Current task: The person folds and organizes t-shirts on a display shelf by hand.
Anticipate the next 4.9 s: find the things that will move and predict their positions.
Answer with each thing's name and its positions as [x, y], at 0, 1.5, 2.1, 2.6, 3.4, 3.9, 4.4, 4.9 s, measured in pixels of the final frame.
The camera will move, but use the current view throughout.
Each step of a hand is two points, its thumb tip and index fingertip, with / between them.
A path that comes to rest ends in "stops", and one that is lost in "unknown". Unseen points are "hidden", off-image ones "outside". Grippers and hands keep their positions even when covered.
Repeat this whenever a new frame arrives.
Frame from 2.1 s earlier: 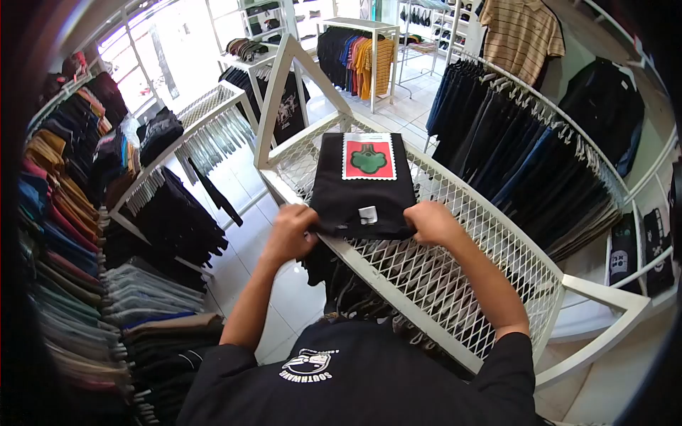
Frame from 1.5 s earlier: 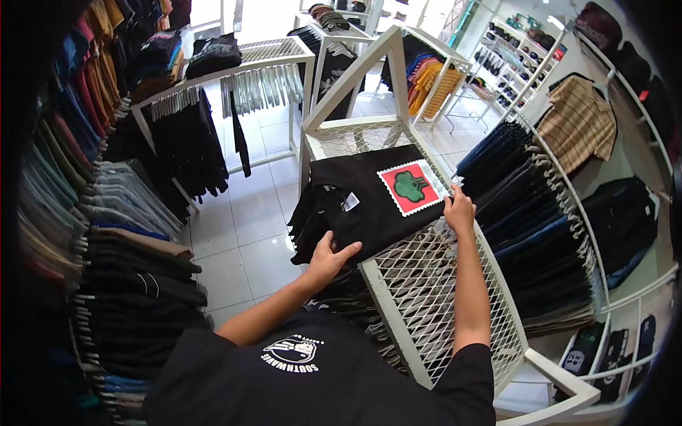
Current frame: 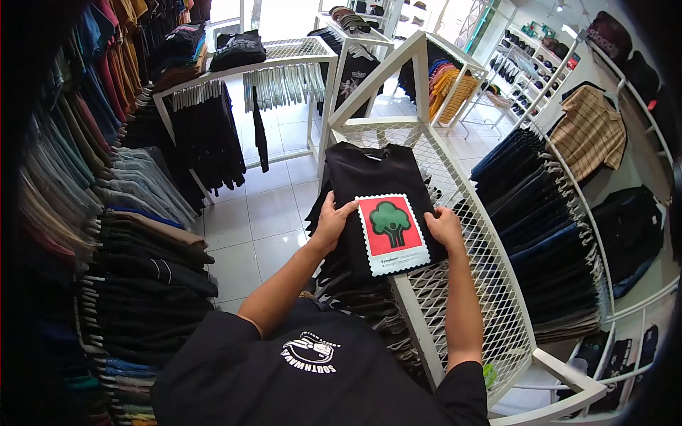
folded black t-shirt with tree stamp print: [382, 211] [221, 122] [237, 71] [240, 59] [238, 53] stops
left hand: [357, 200]/[351, 190] [193, 111]/[192, 102] [214, 58]/[209, 52] [222, 44]/[211, 48] [217, 53]/[211, 54] [233, 46]/[233, 41] [235, 38]/[229, 37] [235, 38]/[228, 38]
right hand: [426, 211]/[433, 215] [234, 96]/[240, 94] [256, 46]/[257, 48] [255, 35]/[262, 40] [258, 46]/[268, 44] [241, 44]/[247, 41] [242, 36]/[252, 33] [242, 37]/[252, 34]

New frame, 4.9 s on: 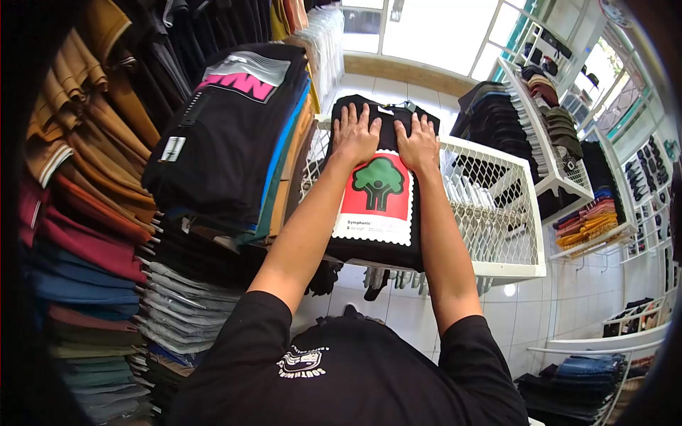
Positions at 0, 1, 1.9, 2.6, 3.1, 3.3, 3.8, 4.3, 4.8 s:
folded black t-shirt with tree stamp print: [378, 181] [378, 181] [378, 181] [378, 181] [380, 181] [382, 178] [379, 183] [377, 189] [380, 202]
left hand: [379, 121]/[362, 103] [313, 335]/[307, 309] [341, 346]/[342, 332] [373, 290]/[373, 273] [351, 247]/[351, 227] [356, 238]/[352, 222] [359, 248]/[351, 225] [360, 257]/[357, 232] [376, 285]/[370, 263]
right hand: [397, 124]/[418, 114] [365, 340]/[368, 330] [374, 322]/[376, 314] [383, 277]/[393, 268] [398, 251]/[404, 237] [405, 238]/[409, 231] [390, 255]/[404, 238] [394, 260]/[405, 244] [386, 275]/[391, 269]

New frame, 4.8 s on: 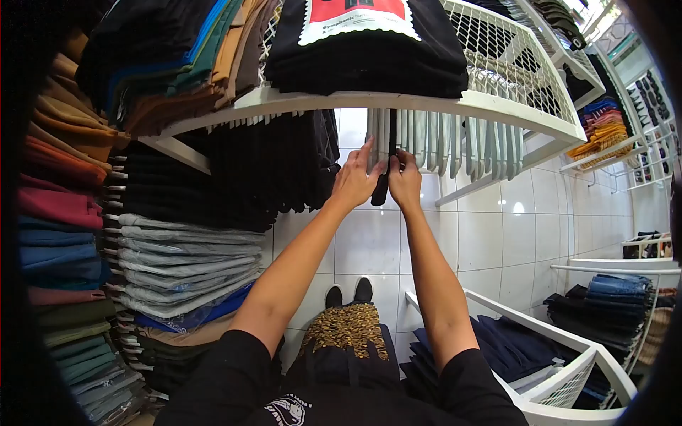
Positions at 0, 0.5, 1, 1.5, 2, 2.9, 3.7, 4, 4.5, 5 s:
black t-shirt with pink print on white hanger: [384, 177] [382, 173] [388, 187] [381, 241] [356, 382] outside outside outside outside outside
left hand: [382, 165]/[369, 139] [380, 164]/[372, 137] [380, 171]/[377, 151] [367, 229]/[371, 212] [350, 352]/[350, 327] outside outside outside outside outside
right hand: [393, 155]/[398, 150] [386, 149]/[393, 147] [394, 159]/[392, 154] [390, 263]/[390, 253] [384, 382]/[389, 375] outside outside outside outside outside

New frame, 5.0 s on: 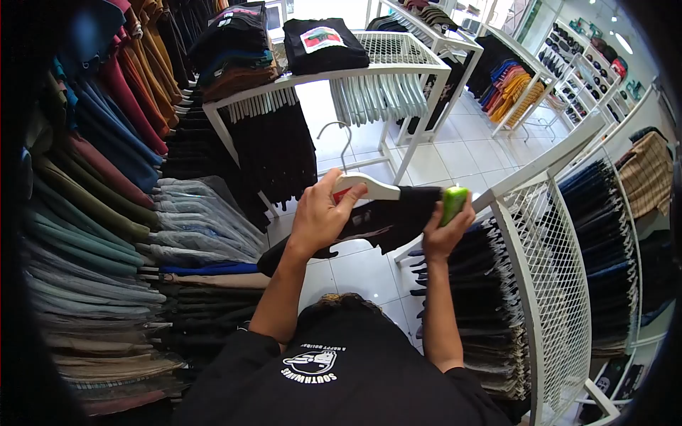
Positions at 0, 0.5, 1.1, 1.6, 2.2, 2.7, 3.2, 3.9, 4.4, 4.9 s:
black t-shirt with pink print on white hanger: [360, 222] [358, 237] [346, 260] [336, 245] [334, 245] [344, 246] [345, 250] [358, 260] stops
green clothes brush: [453, 204] [447, 214] [454, 239] [452, 241] [451, 237] [461, 244] [464, 250] [436, 255] [471, 238] [466, 245]
left hand: [362, 186]/[349, 187] [356, 202]/[340, 204] [345, 244]/[349, 230] [333, 260]/[353, 248] [334, 266]/[356, 256] [338, 262]/[359, 251] [338, 264]/[360, 254] [346, 252]/[340, 238] [353, 230]/[344, 224] [360, 234]/[343, 224]
right hand: [437, 202]/[470, 193] [432, 212]/[461, 202] [447, 235]/[467, 231] [446, 239]/[463, 227] [443, 236]/[459, 220] [454, 243]/[467, 229] [457, 248]/[472, 238] [421, 253]/[451, 240] [458, 231]/[486, 228] [456, 239]/[480, 234]

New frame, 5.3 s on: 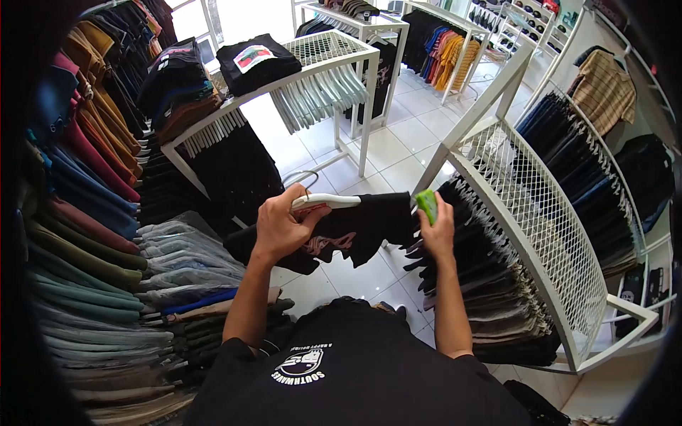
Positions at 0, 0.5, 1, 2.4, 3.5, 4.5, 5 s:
black t-shirt with pink print on white hanger: [328, 232] [339, 238] [338, 219] [346, 227] [332, 232] [307, 221] [311, 223]
green clothes brush: [427, 206] [390, 223] [351, 250] [385, 187] [438, 184] [423, 176] [409, 177]
left hand: [328, 211]/[307, 208] [348, 198]/[338, 162] [338, 165]/[329, 181] [330, 179]/[331, 196] [316, 224]/[319, 206] [311, 236]/[333, 225] [313, 239]/[337, 227]
right hand: [420, 211]/[438, 191] [375, 258]/[373, 217] [344, 265]/[353, 229] [372, 197]/[399, 168] [432, 182]/[451, 174] [419, 180]/[428, 161] [404, 182]/[411, 161]

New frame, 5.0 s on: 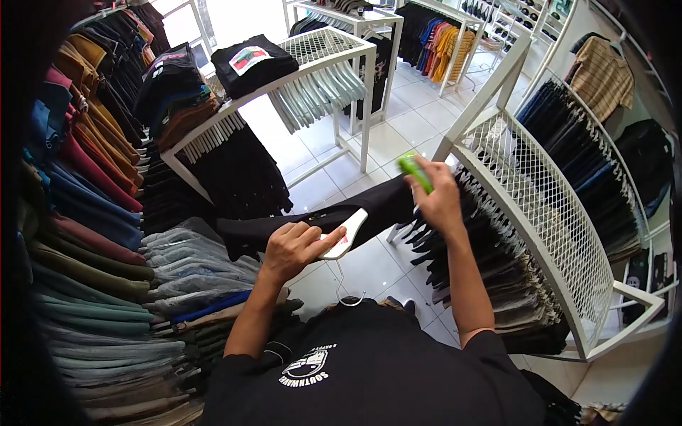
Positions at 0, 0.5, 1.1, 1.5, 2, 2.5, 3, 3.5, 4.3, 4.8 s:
black t-shirt with pink print on white hanger: [320, 224] [338, 228] [343, 230] [395, 233] [508, 299] [550, 356] [560, 365] [550, 363] [470, 330] [475, 324]
green clothes brush: [416, 173] [420, 184] [446, 187] [469, 230] [563, 307] [583, 361] [584, 360] [597, 317] [606, 346] [606, 346]
left hand: [322, 240]/[346, 227] [313, 209]/[305, 201] [321, 183]/[323, 208] [386, 208]/[380, 223] [515, 283]/[505, 276] [566, 339]/[557, 333] [578, 344]/[569, 338] [564, 352]/[558, 342] [502, 291]/[475, 278] [504, 283]/[488, 270]
right hand: [411, 178]/[417, 156] [410, 192]/[429, 168] [435, 188]/[465, 175] [454, 235]/[484, 220] [539, 306]/[563, 294] [569, 356]/[586, 351] [576, 357]/[588, 352] [590, 317]/[599, 311] [488, 328]/[491, 316] [524, 316]/[533, 300]

